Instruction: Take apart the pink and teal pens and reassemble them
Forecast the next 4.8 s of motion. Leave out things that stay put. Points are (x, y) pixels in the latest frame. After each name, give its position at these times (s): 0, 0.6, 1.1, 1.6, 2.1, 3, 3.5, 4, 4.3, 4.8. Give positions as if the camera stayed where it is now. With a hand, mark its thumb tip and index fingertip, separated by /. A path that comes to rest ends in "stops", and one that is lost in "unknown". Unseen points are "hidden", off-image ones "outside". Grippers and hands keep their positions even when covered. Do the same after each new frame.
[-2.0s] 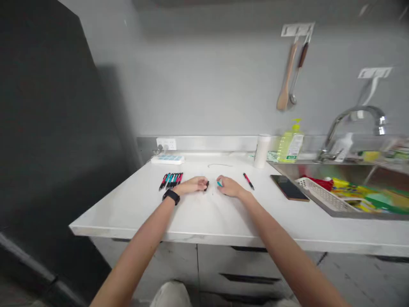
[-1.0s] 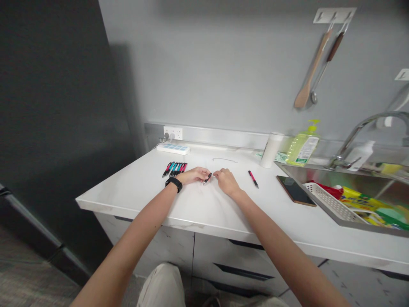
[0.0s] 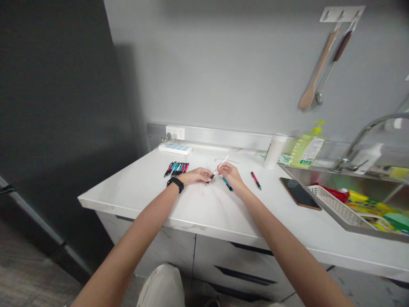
teal pen barrel: (228, 183) (228, 183) (223, 175) (229, 167) (229, 169) (227, 167) (225, 166) stops
right hand: (218, 170)/(218, 168) (229, 168)/(225, 167) (227, 178)/(222, 175) (231, 167)/(226, 166) (233, 172)/(225, 168) (226, 169)/(231, 160) (225, 166)/(228, 160) (223, 168)/(224, 163) stops

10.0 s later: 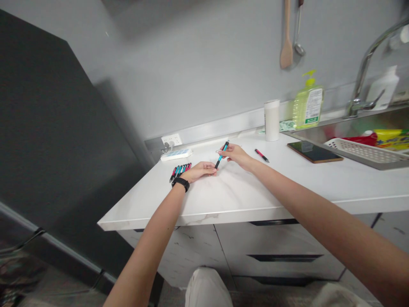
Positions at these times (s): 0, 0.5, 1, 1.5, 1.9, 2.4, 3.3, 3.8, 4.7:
black pen grip tip: (217, 164) (216, 163) (217, 164) (217, 164) (216, 165) (215, 164) (215, 165) (217, 164) (229, 168)
left hand: (218, 171)/(217, 173) (218, 171)/(216, 173) (218, 172)/(216, 173) (217, 172)/(216, 173) (217, 171)/(216, 173) (217, 171)/(216, 175) (214, 168)/(215, 174) (217, 170)/(215, 176) (210, 161)/(200, 173)

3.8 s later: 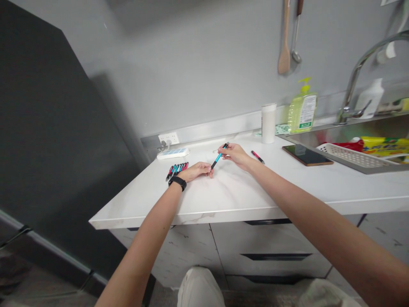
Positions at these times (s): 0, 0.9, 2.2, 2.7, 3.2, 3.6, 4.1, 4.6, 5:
teal pen barrel: (221, 153) (225, 156) (225, 160) (226, 157) (223, 160) (216, 156) (214, 158) (230, 162) (230, 162)
black pen grip tip: (213, 165) (226, 168) (225, 167) (224, 157) (218, 164) (202, 152) (201, 160) (235, 167) (223, 166)
left hand: (214, 170)/(211, 176) (207, 161)/(197, 173) (202, 172)/(197, 174) stops
right hand: (216, 151)/(220, 150) (218, 147)/(222, 146) (224, 155)/(225, 152) (222, 154)/(223, 153) (224, 158)/(221, 153) stops

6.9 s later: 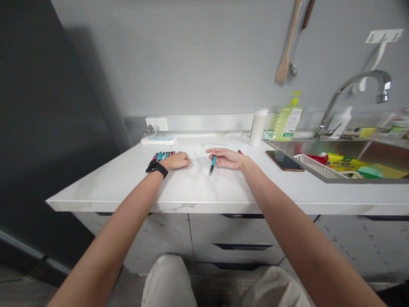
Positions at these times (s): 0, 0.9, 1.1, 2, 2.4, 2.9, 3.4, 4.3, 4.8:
teal pen barrel: (214, 160) (203, 156) (206, 157) (204, 152) (207, 153) (216, 159) (217, 157) (208, 153) (213, 160)
black pen grip tip: (212, 169) (189, 154) (197, 160) (191, 149) (196, 153) (214, 167) (214, 159) (196, 154) (209, 171)
right hand: (212, 156)/(207, 152) (212, 158)/(209, 149) (213, 154)/(211, 147) stops

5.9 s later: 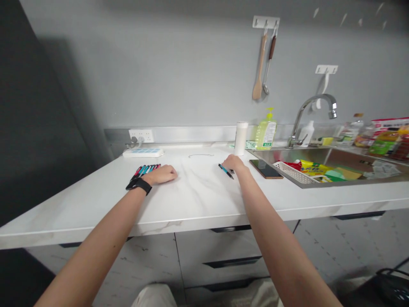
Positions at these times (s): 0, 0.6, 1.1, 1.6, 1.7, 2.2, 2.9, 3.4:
left hand: (172, 179)/(169, 179) (173, 178)/(169, 180) (173, 178)/(169, 180) (173, 179)/(169, 181) (173, 179)/(169, 181) (173, 176)/(169, 179) (161, 171)/(159, 170) (165, 174)/(160, 174)
right hand: (224, 165)/(226, 163) (226, 162)/(230, 160) (227, 166)/(230, 162) (227, 163)/(231, 164) (227, 163)/(231, 165) (228, 165)/(231, 165) (203, 165)/(199, 164) (201, 167)/(197, 166)

